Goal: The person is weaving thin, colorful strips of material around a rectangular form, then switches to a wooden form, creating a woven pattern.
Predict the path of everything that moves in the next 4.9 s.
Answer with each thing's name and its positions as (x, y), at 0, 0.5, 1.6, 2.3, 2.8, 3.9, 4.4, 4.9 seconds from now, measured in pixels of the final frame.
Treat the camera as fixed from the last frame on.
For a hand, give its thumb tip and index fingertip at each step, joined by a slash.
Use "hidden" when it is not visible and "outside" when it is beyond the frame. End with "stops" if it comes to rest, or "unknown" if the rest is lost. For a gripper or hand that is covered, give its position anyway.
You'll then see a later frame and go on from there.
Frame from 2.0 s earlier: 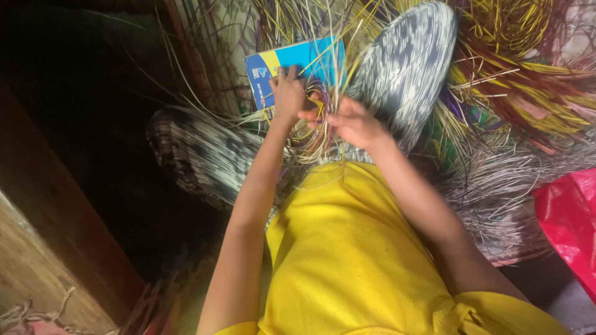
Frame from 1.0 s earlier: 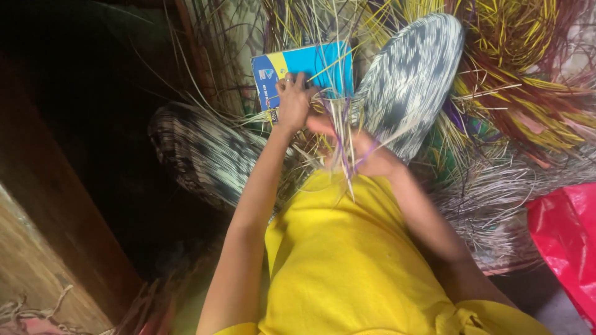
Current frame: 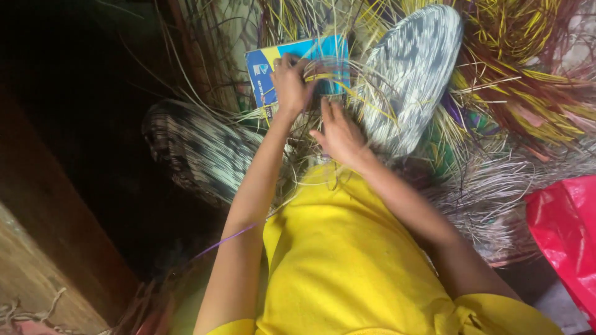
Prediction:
left hand: (318, 77)/(312, 61) (286, 49)/(282, 56) (315, 101)/(322, 91) (319, 97)/(317, 93) (317, 96)/(317, 94) (317, 94)/(320, 92) (317, 98)/(317, 94) (321, 98)/(318, 96)
right hand: (313, 131)/(326, 97) (320, 129)/(319, 112) (313, 69)/(301, 63) (342, 96)/(342, 92) (356, 83)/(354, 86) (329, 113)/(325, 110) (323, 90)/(325, 94) (319, 75)/(320, 80)

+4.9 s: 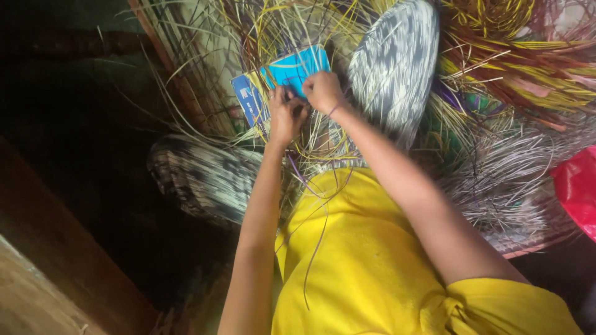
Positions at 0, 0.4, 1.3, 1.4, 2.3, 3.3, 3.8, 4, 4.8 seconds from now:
right hand: (304, 87)/(305, 92) (300, 83)/(305, 83) (300, 138)/(299, 135) (314, 118)/(310, 115) (299, 84)/(302, 83) (305, 77)/(302, 77) (306, 78)/(301, 66) (323, 99)/(322, 100) (316, 120)/(314, 113)

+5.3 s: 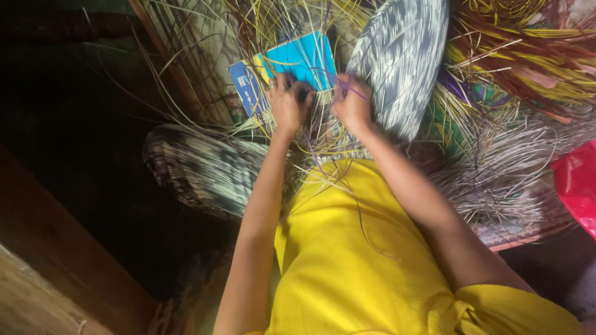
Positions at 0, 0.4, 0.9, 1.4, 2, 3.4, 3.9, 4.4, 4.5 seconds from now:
right hand: (331, 88)/(330, 83) (339, 87)/(341, 87) (338, 72)/(338, 77) (321, 108)/(319, 120) (320, 113)/(318, 114) (324, 112)/(319, 108) (318, 103)/(317, 104) (310, 69)/(311, 69) (317, 77)/(314, 76)

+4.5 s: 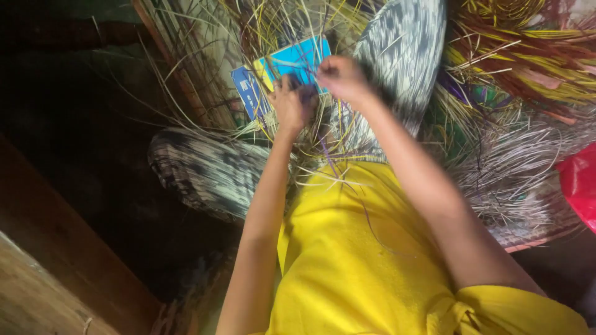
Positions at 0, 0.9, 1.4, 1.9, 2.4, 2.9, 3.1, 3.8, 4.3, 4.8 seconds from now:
right hand: (320, 80)/(317, 79) (320, 129)/(323, 122) (323, 113)/(321, 114) (309, 78)/(305, 74) (332, 97)/(330, 93) (332, 85)/(335, 86) (331, 86)/(332, 86) (330, 100)/(334, 104) (336, 114)/(343, 117) (313, 68)/(312, 63)

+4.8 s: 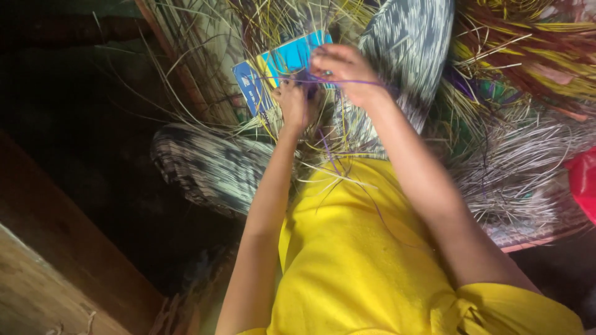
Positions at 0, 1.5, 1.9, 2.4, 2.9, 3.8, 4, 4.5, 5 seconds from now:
right hand: (315, 62)/(313, 57) (338, 67)/(336, 59) (321, 83)/(320, 80) (325, 107)/(328, 101) (326, 101)/(325, 102) (327, 109)/(325, 109) (321, 112)/(319, 113) (323, 112)/(322, 113) (316, 114)/(317, 118)

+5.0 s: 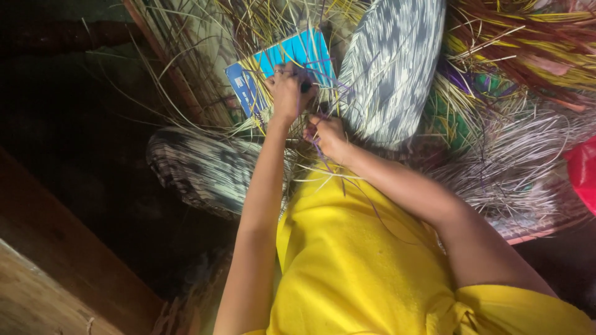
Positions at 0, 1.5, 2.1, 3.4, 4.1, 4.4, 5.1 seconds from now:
blue and yellow rectangular form: (281, 72) (281, 73) (281, 71) (307, 49) stops
bunch of colorful weaving strips: (303, 97) (302, 97) (304, 94) (334, 66) stops
left hand: (315, 91)/(308, 85) (316, 88)/(308, 84) (317, 85)/(309, 82) (345, 65)/(335, 67) (345, 62)/(336, 66) (344, 66)/(338, 64) (344, 66)/(342, 63)
right hand: (311, 113)/(313, 117) (320, 112)/(314, 112) (323, 100)/(323, 104) (344, 47)/(352, 49) (336, 46)/(340, 34) (360, 61)/(357, 60) (356, 81)/(355, 57)

